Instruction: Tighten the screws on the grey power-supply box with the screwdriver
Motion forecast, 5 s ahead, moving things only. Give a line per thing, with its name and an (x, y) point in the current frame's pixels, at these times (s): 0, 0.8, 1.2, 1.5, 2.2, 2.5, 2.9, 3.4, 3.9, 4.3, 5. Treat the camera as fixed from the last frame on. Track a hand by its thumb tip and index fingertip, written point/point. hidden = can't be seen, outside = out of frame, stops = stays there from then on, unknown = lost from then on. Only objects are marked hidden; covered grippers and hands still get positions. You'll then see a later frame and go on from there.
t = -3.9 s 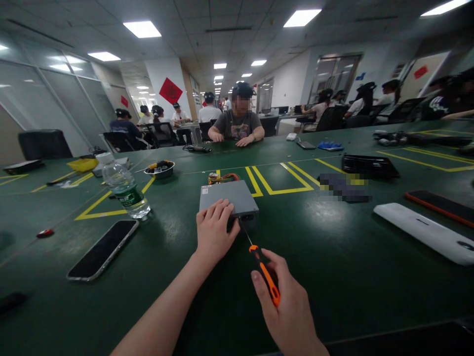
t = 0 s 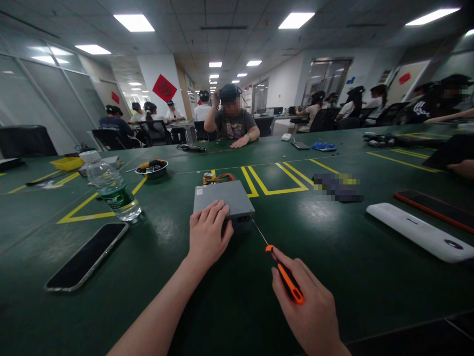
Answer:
orange and black screwdriver: (276, 260) (271, 259) (271, 261) (273, 260) (279, 256) (279, 256) (279, 255) (279, 254) (276, 258) (277, 258) (263, 259)
right hand: (277, 271)/(272, 251) (274, 270)/(270, 256) (274, 271)/(265, 256) (276, 271)/(278, 256) (284, 273)/(290, 253) (285, 274)/(285, 266) (293, 270)/(292, 254) (283, 268)/(294, 254) (279, 273)/(286, 264) (280, 271)/(287, 260) (267, 273)/(271, 262)

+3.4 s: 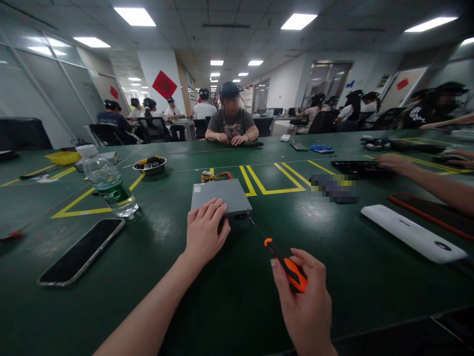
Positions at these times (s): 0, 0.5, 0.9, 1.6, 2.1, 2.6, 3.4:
orange and black screwdriver: (275, 251) (271, 256) (273, 255) (259, 256) (253, 258) stops
right hand: (279, 265)/(290, 252) (274, 270)/(281, 261) (275, 268)/(282, 257) (263, 269)/(267, 259) (255, 275)/(258, 266) (255, 270)/(256, 264) (254, 274)/(254, 266)

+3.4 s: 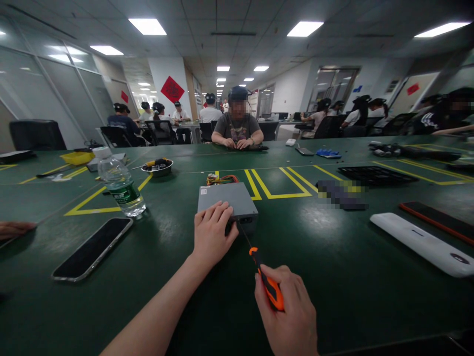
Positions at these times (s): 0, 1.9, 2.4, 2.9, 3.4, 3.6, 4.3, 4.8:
orange and black screwdriver: (259, 264) hidden hidden hidden (253, 267) (249, 268) (275, 267) (271, 263)

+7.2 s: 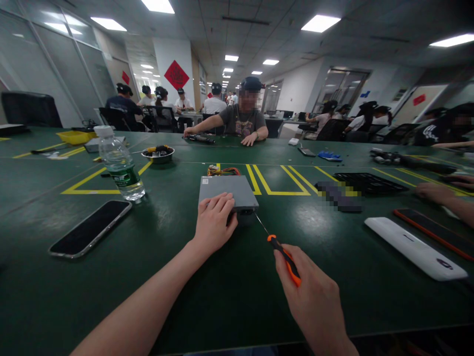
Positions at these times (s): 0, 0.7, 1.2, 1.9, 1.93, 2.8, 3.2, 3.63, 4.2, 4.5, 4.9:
orange and black screwdriver: (278, 247) (279, 246) (280, 246) (278, 245) (278, 246) (278, 248) (275, 249) (276, 248) (282, 254) (264, 254) (261, 252)
right hand: (282, 255)/(279, 251) (284, 253)/(280, 249) (280, 253)/(284, 246) (282, 252)/(281, 251) (281, 253)/(280, 250) (276, 255)/(276, 245) (277, 257)/(271, 245) (277, 255)/(277, 246) (282, 265)/(278, 250) (267, 266)/(262, 251) (263, 263)/(259, 249)

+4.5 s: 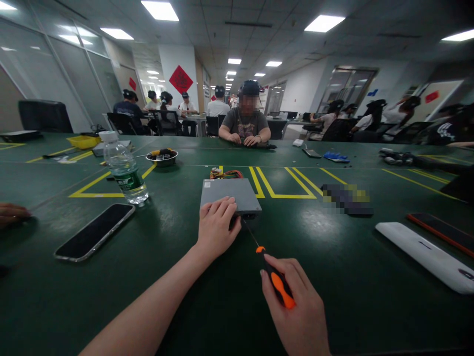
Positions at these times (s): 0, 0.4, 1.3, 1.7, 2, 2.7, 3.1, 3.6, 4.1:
orange and black screwdriver: (267, 262) (264, 259) (264, 260) (265, 261) (262, 277) (258, 273) (259, 273) (262, 268) (259, 272)
right hand: (270, 274)/(265, 259) (266, 272)/(262, 256) (264, 270)/(261, 256) (271, 273)/(270, 266) (263, 293)/(258, 280) (256, 293)/(251, 283) (258, 289)/(257, 271) (259, 279)/(260, 266) (253, 284)/(260, 260)

